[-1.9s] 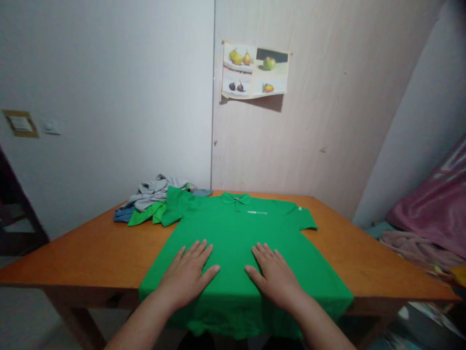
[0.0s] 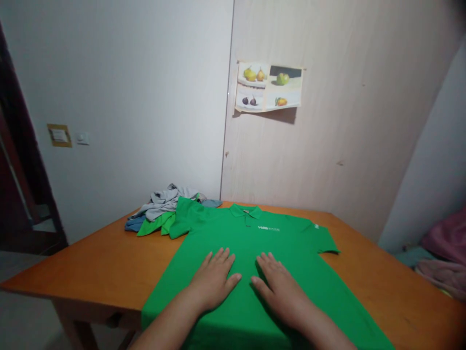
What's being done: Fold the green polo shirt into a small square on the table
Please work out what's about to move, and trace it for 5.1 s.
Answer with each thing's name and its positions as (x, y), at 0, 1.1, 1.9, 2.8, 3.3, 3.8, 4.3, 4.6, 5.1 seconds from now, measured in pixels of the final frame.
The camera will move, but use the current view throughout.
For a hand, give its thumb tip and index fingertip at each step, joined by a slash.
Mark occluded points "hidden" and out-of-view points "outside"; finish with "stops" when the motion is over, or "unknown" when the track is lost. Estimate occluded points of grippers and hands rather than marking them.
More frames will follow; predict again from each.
left hand: (241, 276)/(236, 257) (213, 272)/(204, 252) unknown
right hand: (253, 280)/(257, 260) (289, 276)/(294, 261) (289, 276)/(294, 260) (292, 277)/(296, 262) (268, 271)/(272, 254) (282, 255)/(286, 245) (261, 244)/(266, 235) (269, 235)/(276, 231) (273, 231)/(281, 228)

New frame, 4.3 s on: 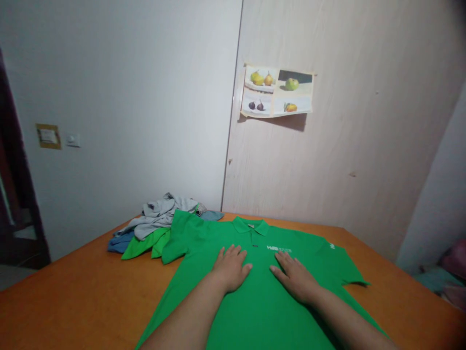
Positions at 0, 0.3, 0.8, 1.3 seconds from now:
right hand: (270, 270)/(274, 256) (278, 256)/(285, 250) (282, 251)/(289, 246) (283, 249)/(288, 244)

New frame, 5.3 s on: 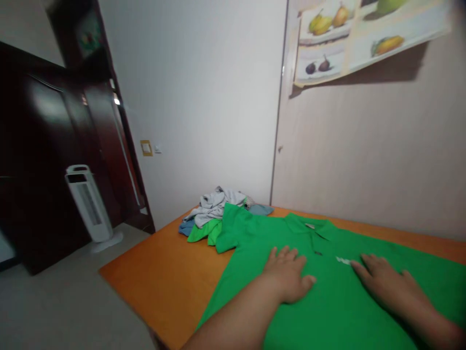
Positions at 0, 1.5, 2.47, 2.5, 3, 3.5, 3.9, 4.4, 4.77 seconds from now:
green polo shirt: (320, 306) (328, 300) (330, 298) (330, 298) (333, 301) (333, 302) (334, 304) stops
left hand: (319, 282)/(307, 261) (324, 284)/(316, 264) unknown
right hand: (353, 267)/(356, 258) (320, 236)/(313, 227) (319, 234)/(316, 233) (318, 234)/(315, 233) (318, 234)/(315, 231) (318, 236)/(315, 237) (316, 237)/(313, 236) (316, 241)/(312, 235) (314, 241)/(312, 237)

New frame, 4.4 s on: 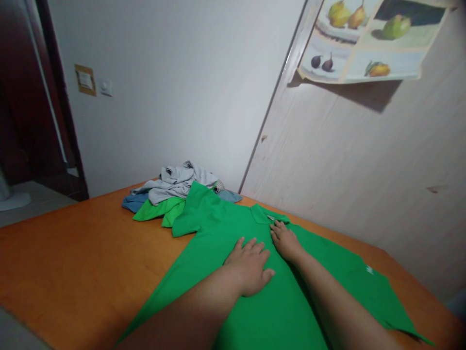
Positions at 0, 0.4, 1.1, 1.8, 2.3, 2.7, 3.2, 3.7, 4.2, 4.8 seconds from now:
green polo shirt: (280, 294) (280, 294) (280, 294) (268, 274) (266, 274) (264, 274) (262, 276) (260, 277) (258, 276) (255, 279)
left hand: (275, 273)/(270, 255) (275, 273)/(270, 254) (272, 269)/(269, 253) (261, 223)/(260, 221) (259, 220)/(259, 218) (262, 215)/(262, 215) (268, 225)/(268, 226) (266, 231)/(271, 222) (273, 237)/(270, 231) (272, 236)/(271, 230)
right hand: (272, 232)/(270, 226) (270, 232)/(269, 228) (269, 231)/(267, 227) (269, 230)/(267, 228) (269, 231)/(267, 229) (269, 231)/(267, 229) (269, 230)/(267, 228) (274, 229)/(267, 222) (289, 221)/(282, 218) (272, 227)/(271, 222)

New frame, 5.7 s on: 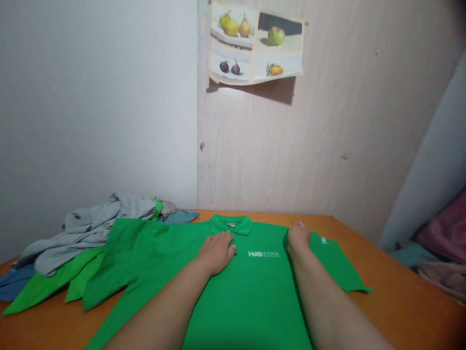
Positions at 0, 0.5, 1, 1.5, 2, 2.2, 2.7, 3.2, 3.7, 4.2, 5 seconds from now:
left hand: (235, 248)/(234, 240) (235, 249)/(237, 238) (224, 244)/(226, 238) (201, 250)/(185, 241) (194, 237)/(185, 236) (203, 240)/(195, 232) (208, 234)/(207, 231) (204, 229)/(206, 226) (205, 229)/(207, 225) (208, 230)/(209, 225) (205, 228)/(202, 225)
right hand: (284, 218)/(284, 215) (226, 238)/(227, 230) (222, 244)/(227, 235) (218, 253)/(227, 237) stops

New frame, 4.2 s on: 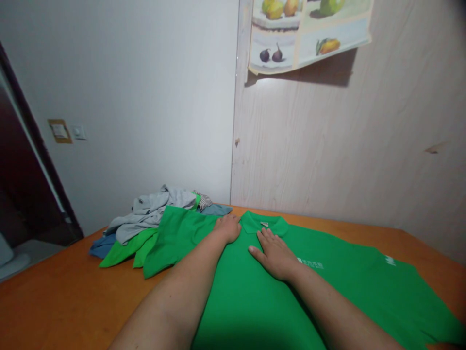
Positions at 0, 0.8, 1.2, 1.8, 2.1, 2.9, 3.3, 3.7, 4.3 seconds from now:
green polo shirt: (262, 302) (262, 302) (262, 302) (262, 302) (256, 312) (258, 315) (256, 311) (258, 306) (264, 314)
left hand: (240, 225)/(241, 220) (238, 222)/(234, 219) (235, 228)/(225, 220) (197, 220)/(198, 215) (165, 228)/(163, 221) (184, 210)/(183, 210) (220, 226)/(219, 223) (244, 255)/(235, 255) (187, 267)/(190, 258)

